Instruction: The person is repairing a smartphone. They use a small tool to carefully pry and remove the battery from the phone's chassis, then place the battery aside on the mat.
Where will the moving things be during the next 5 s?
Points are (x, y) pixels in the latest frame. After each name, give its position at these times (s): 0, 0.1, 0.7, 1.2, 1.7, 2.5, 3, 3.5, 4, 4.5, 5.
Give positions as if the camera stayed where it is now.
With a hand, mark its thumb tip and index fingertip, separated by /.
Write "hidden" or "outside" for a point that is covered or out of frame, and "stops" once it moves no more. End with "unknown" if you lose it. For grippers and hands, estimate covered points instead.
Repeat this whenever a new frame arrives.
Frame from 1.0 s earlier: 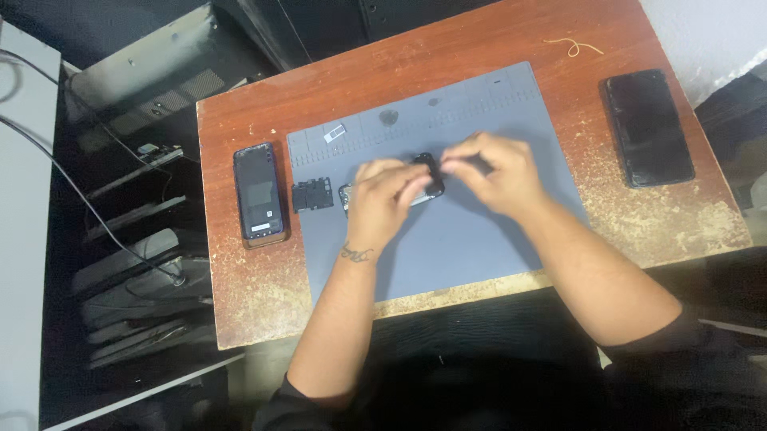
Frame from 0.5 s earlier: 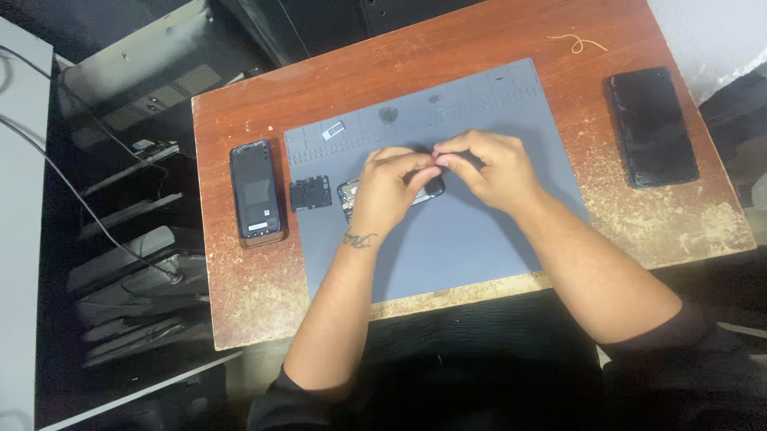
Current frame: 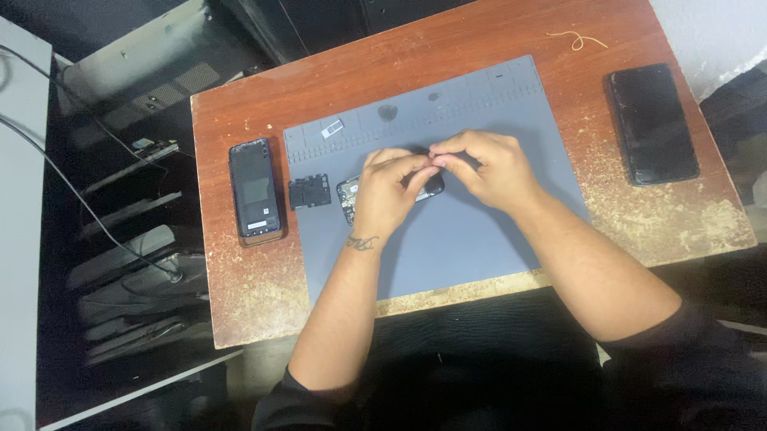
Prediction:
small black precision screwdriver: (469, 159) (469, 160) (468, 160) (461, 161) (463, 154) (460, 142) (459, 143) (459, 146) (460, 144) (456, 148) (472, 138)
left hand: (436, 171)/(431, 162) (437, 171)/(432, 163) (436, 170)/(432, 163) (434, 170)/(429, 167) (431, 164)/(430, 158) (428, 158)/(427, 153) (428, 160)/(426, 156) (430, 160)/(423, 157) (431, 159)/(426, 156) (430, 158)/(425, 156) (428, 166)/(415, 143)
right hand: (436, 155)/(432, 149) (436, 156)/(432, 150) (436, 156)/(432, 151) (431, 162)/(434, 159) (431, 151)/(429, 144) (428, 143)/(428, 134) (427, 143)/(424, 134) (429, 145)/(423, 137) (430, 146)/(427, 137) (427, 148)/(428, 144) (447, 133)/(457, 132)

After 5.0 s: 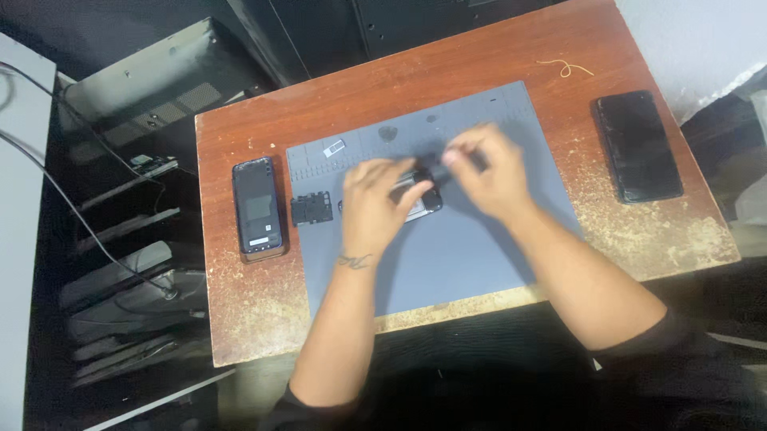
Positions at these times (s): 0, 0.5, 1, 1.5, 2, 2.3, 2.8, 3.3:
opened smartphone with exposed battery: (391, 204) (389, 201) (419, 214) (423, 215) (434, 222) stops
small black precision screwdriver: (470, 157) (508, 109) (501, 109) (498, 104) (490, 121) (487, 126) (434, 123) (419, 133)
left hand: (429, 184)/(416, 161) (394, 232)/(389, 183) (429, 223)/(447, 210) (451, 270)/(402, 176) (453, 256)/(413, 159) (266, 135)/(305, 157) (266, 157)/(248, 136) (229, 172)/(176, 165)
right hand: (446, 152)/(456, 151) (516, 113)/(530, 112) (510, 114)/(513, 107) (511, 113)/(496, 113) (486, 123)/(490, 108) (481, 129)/(472, 123) (433, 127)/(428, 125) (409, 136)/(406, 133)

